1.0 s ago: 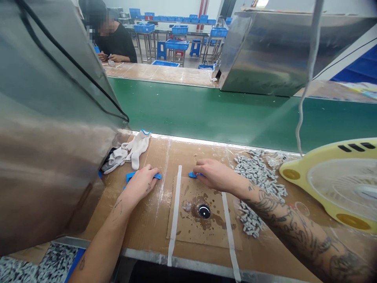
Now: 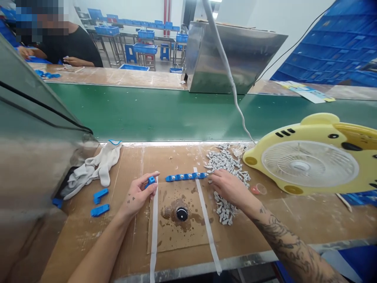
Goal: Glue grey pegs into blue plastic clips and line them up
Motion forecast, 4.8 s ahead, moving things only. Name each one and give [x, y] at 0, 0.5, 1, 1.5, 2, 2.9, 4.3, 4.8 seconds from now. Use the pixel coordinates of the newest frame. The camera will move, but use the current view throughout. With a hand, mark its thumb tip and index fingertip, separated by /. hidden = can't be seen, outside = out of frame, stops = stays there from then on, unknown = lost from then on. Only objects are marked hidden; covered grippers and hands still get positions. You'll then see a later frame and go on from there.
blue plastic clip: [150, 182] [153, 189] [155, 188] [156, 194] [165, 201] [168, 207] [162, 187] [161, 177]
blue plastic clip: [100, 210] [100, 210] [100, 210] [100, 210] [100, 210] [100, 210] [100, 210] [102, 219]
small grey peg: hidden [206, 207] [195, 207] [191, 221] [190, 217] [186, 214] [166, 187] hidden
left hand: [157, 184]/[159, 175] [161, 198]/[162, 187] [156, 190]/[163, 186] [159, 204]/[163, 193] [167, 209]/[169, 203] [171, 214]/[173, 210] [165, 197]/[166, 182] [97, 223]/[103, 215]
right hand: [213, 184]/[212, 187] [206, 208]/[206, 205] [196, 211]/[194, 206] [193, 223]/[190, 222] [195, 218]/[191, 220] [193, 214]/[188, 215] [168, 188]/[165, 189] [164, 174]/[163, 178]

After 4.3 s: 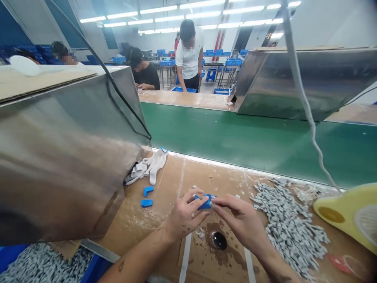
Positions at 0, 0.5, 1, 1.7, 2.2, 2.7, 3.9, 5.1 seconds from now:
blue plastic clip: [204, 202] [201, 192] [200, 195] stops
blue plastic clip: [147, 203] [147, 209] [156, 208] [169, 196] [196, 196] [193, 200] [203, 215] [204, 218]
small grey peg: hidden hidden hidden hidden hidden [262, 231] [231, 234] [229, 242]
left hand: [208, 213]/[210, 199] [144, 211]/[147, 207] [155, 210]/[159, 208] [171, 197]/[173, 190] [199, 199]/[203, 195] [198, 203]/[202, 199] [209, 224]/[211, 216] [210, 227]/[213, 220]
right hand: [214, 205]/[210, 204] [207, 190]/[205, 193] [206, 194]/[207, 200] [236, 195]/[232, 194] [272, 246]/[271, 247] [270, 239]/[267, 245] [235, 233]/[234, 242] [234, 241]/[234, 249]

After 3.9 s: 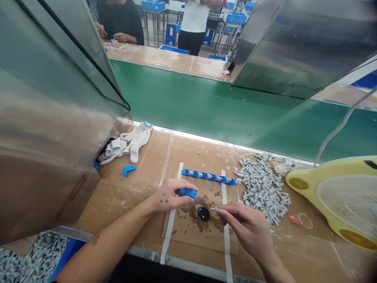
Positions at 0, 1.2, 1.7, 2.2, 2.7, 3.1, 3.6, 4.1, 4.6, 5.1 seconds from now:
blue plastic clip: [188, 193] [189, 195] [190, 198] [183, 187] [175, 170] stops
blue plastic clip: [129, 169] [129, 169] [129, 169] [129, 169] [130, 170] [133, 167] [132, 171] [138, 172] [177, 181] [183, 191]
small grey peg: [215, 209] [213, 216] [199, 200] hidden hidden hidden hidden hidden hidden hidden
left hand: [194, 201]/[197, 193] [195, 204]/[198, 197] [197, 206]/[201, 199] [191, 193]/[194, 186] [133, 169]/[135, 169] [132, 175]/[135, 173] [130, 175]/[134, 166] [141, 171]/[143, 161] [186, 190]/[186, 182] [189, 199]/[191, 191]
right hand: [220, 209]/[217, 215] [218, 215]/[217, 222] [204, 200]/[202, 205] [191, 184]/[195, 192] [177, 165]/[182, 170] [178, 167]/[183, 171] [178, 168]/[183, 172] [258, 193]/[256, 194] [242, 202]/[241, 209] [238, 216]/[233, 214]

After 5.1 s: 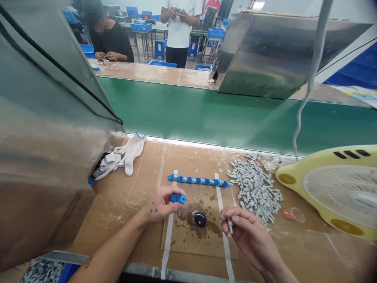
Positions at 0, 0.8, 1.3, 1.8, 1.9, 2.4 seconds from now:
small grey peg: [230, 226] [233, 226] [230, 222] [216, 224] [216, 223] [207, 223]
right hand: [230, 218]/[226, 216] [231, 229]/[227, 220] [228, 224]/[223, 220] [218, 224]/[216, 223] [218, 222]/[214, 222] [212, 225]/[207, 224]

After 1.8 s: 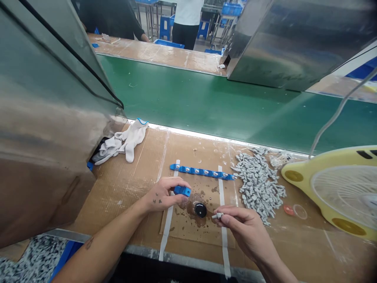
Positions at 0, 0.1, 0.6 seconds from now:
small grey peg: [218, 215] [218, 214] [209, 214]
right hand: [220, 216]/[218, 214] [220, 214]/[216, 213] [213, 216]/[208, 215]

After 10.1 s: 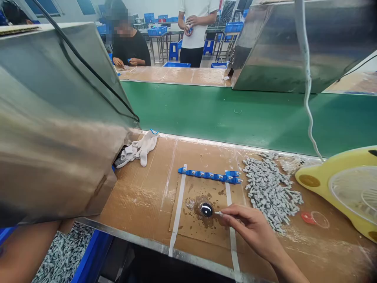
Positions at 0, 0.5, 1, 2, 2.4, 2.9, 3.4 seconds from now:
small grey peg: [218, 213] [213, 213] [213, 213] [216, 208] [216, 210] [223, 204] [209, 191]
blue plastic clip: hidden hidden hidden [200, 235] [177, 211] [197, 182] [194, 187]
right hand: [224, 215]/[220, 217] [218, 215]/[215, 218] [218, 214]/[215, 217] [221, 209]/[218, 211] [221, 211]/[218, 214] [228, 205]/[224, 207] [215, 193]/[212, 194]

